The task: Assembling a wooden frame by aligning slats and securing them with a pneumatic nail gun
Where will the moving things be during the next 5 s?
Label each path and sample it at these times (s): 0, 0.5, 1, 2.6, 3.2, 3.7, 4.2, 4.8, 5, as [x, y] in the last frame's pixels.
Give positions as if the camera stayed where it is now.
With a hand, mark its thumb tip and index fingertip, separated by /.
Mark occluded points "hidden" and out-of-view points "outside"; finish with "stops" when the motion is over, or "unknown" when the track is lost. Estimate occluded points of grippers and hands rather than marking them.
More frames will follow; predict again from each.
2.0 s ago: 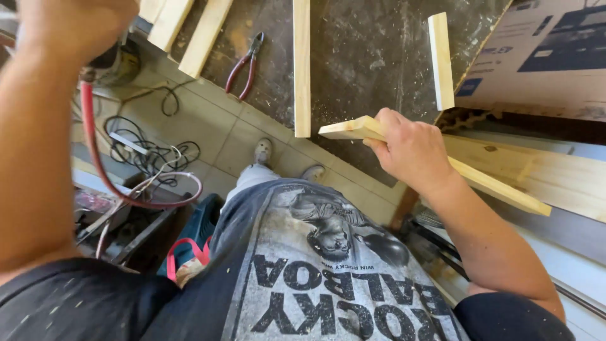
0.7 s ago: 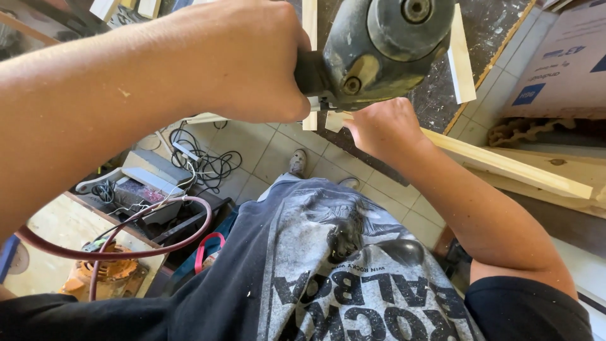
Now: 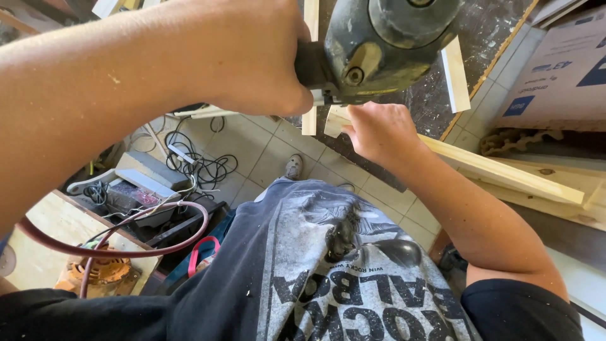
gray pneumatic nail gun: [348, 57] [354, 71] [351, 74] [324, 68] [355, 87] [276, 41] [235, 21] [215, 12] outside
L-shaped wooden frame piece: [445, 152] [445, 152] [444, 151] [445, 155] [447, 158] [447, 152] [428, 85] [417, 79] [399, 84]
left hand: [290, 97]/[267, 88] [293, 105]/[277, 95] [291, 108]/[273, 88] [274, 104]/[239, 120] [281, 111]/[258, 127] [284, 79]/[255, 84] unknown
right hand: [347, 128]/[368, 129] [350, 129]/[348, 99] [348, 133]/[347, 102] [363, 139]/[387, 131] [361, 141]/[389, 137] [364, 134]/[388, 124] [402, 103]/[412, 85] [432, 56]/[413, 93] [405, 61]/[396, 101]

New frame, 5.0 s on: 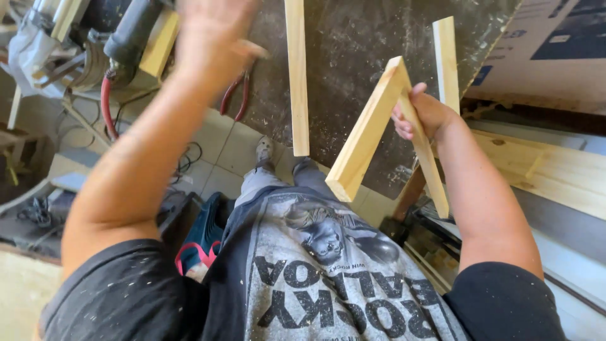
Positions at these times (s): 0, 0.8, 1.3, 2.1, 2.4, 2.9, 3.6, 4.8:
L-shaped wooden frame piece: [407, 106] [436, 135] [413, 128] [438, 141] [437, 139] [427, 136] [418, 138] [402, 132]
long wooden slat: [297, 71] [301, 63] [326, 70] [394, 123] [382, 118] [475, 153] [492, 153] [499, 147]
left hand: [261, 45]/outside [316, 111]/[324, 85] [339, 124]/[351, 119] [405, 151]/[402, 102] [397, 146]/[385, 94] [380, 122]/[391, 104] [391, 118]/[399, 92] [394, 108]/[400, 90]
right hand: [417, 84]/[402, 121] [366, 119]/[363, 97] [371, 112]/[384, 85] [384, 128]/[404, 116] [368, 146]/[385, 136] [443, 160]/[439, 157] [449, 148]/[472, 138] [410, 119]/[424, 108]

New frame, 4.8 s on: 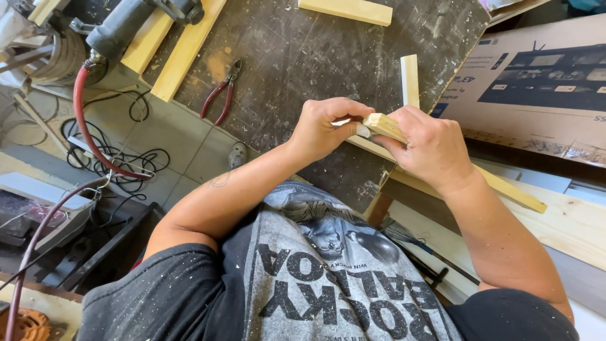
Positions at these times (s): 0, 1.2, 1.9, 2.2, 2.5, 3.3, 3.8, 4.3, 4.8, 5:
L-shaped wooden frame piece: [371, 147] [366, 149] [362, 152] [362, 152] [364, 152] [360, 152] [367, 158] [383, 161] [389, 161] [389, 159]
long wooden slat: [450, 163] [455, 161] [453, 159] [454, 159] [454, 160] [466, 165] [477, 171] [480, 172] stops
red-handled cutting pliers: [223, 90] [223, 90] [223, 90] [223, 90] [223, 90] [227, 83] [234, 79] [332, 121] [345, 122] [345, 122]
left hand: [365, 125]/[370, 110] [365, 126]/[372, 110] [364, 125]/[370, 116] [366, 125]/[370, 116] [364, 129]/[369, 115] [227, 116]/[211, 97] [244, 95]/[234, 100] [300, 132]/[308, 114] [312, 124]/[321, 114] [309, 126]/[317, 116]

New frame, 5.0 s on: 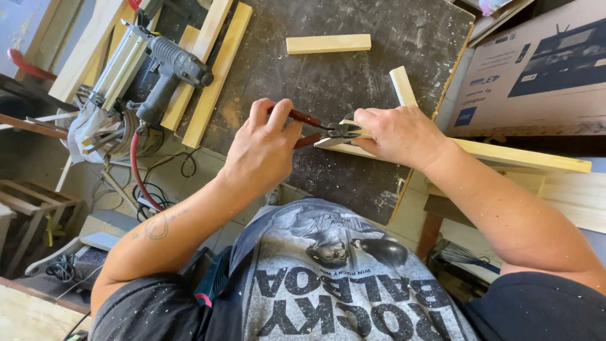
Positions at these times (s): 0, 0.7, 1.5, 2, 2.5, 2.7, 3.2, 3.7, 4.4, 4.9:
L-shaped wooden frame piece: [355, 151] [355, 148] [345, 142] [344, 145] [352, 151] stops
long wooden slat: [469, 149] [469, 149] [473, 137] [474, 135] [473, 153] [478, 146] [422, 197] [396, 208] [402, 171] [397, 177]
red-handled cutting pliers: [316, 129] [320, 125] [318, 136] [315, 135] [321, 129] [329, 121] [339, 144] [319, 172] [336, 140] [339, 129]
left hand: [287, 138]/[292, 128] [288, 131]/[291, 127] [310, 161]/[296, 161] [310, 159]/[294, 159] [298, 151]/[297, 142] [311, 146]/[304, 137] [339, 147]/[306, 146] [293, 191]/[289, 193] [322, 164]/[311, 161] [326, 139]/[306, 148]
right hand: [359, 141]/[370, 129] [356, 140]/[368, 128] [359, 140]/[371, 133] [359, 137]/[371, 130] [349, 141]/[371, 132] [362, 134]/[380, 116] [368, 179]/[376, 169] [361, 197]/[367, 181] [375, 144]/[383, 132] [371, 147]/[379, 134]

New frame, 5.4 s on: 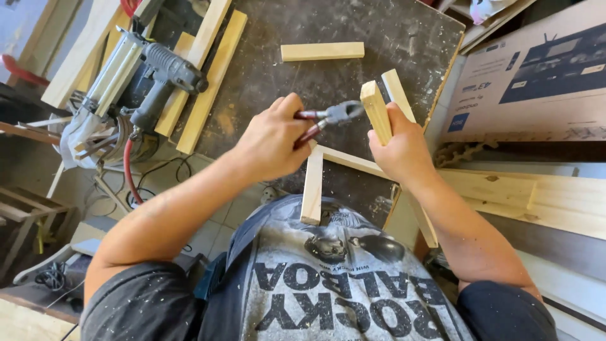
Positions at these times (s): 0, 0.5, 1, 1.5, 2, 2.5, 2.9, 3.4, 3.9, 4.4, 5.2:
long wooden slat: [402, 166] [399, 171] [398, 180] [397, 174] [391, 176] [388, 184] [390, 188] [391, 178] [395, 172] [388, 172] [395, 171]
red-handled cutting pliers: [320, 119] [325, 119] [325, 126] [306, 105] [320, 122] [318, 128] [317, 130] [314, 138] [291, 102] [317, 121] [283, 100]
left hand: [306, 144]/[298, 140] [312, 121]/[303, 131] [306, 146]/[305, 148] [309, 146]/[299, 144] [321, 134]/[306, 126] [300, 147]/[296, 150] [290, 153]/[291, 156] [296, 166]/[293, 164] [288, 153]/[292, 148] [315, 134]/[304, 137] [278, 151]/[284, 143]
right hand: [373, 134]/[380, 124] [367, 138]/[375, 127] [366, 146]/[371, 132] [364, 142]/[369, 127] [360, 144]/[365, 130] [357, 149]/[360, 133] [356, 153]/[358, 134] [351, 154]/[350, 138] [353, 139]/[357, 133] [354, 138]/[359, 125] [357, 142]/[361, 132]

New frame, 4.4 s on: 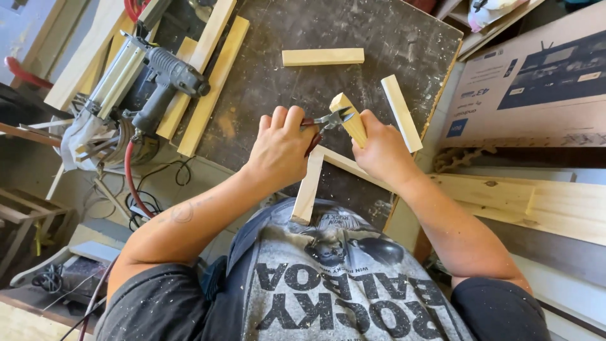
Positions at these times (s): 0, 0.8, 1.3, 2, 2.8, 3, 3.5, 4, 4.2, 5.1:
red-handled cutting pliers: [318, 124] [285, 103] [308, 120] [318, 124] [304, 119] [300, 119] [307, 120] [313, 116] [319, 115] [301, 117]
left hand: [317, 137]/[306, 140] [280, 154]/[286, 145] [297, 139]/[303, 125] [306, 146]/[302, 145] [298, 165]/[303, 148] [294, 150]/[292, 119] [304, 129]/[293, 124] [314, 124]/[304, 110] [312, 122]/[299, 123] [290, 145]/[287, 118]
right hand: [354, 142]/[359, 129] [357, 146]/[362, 136] [357, 143]/[363, 134] [359, 138]/[361, 127] [340, 146]/[345, 131] [356, 138]/[359, 125] stops

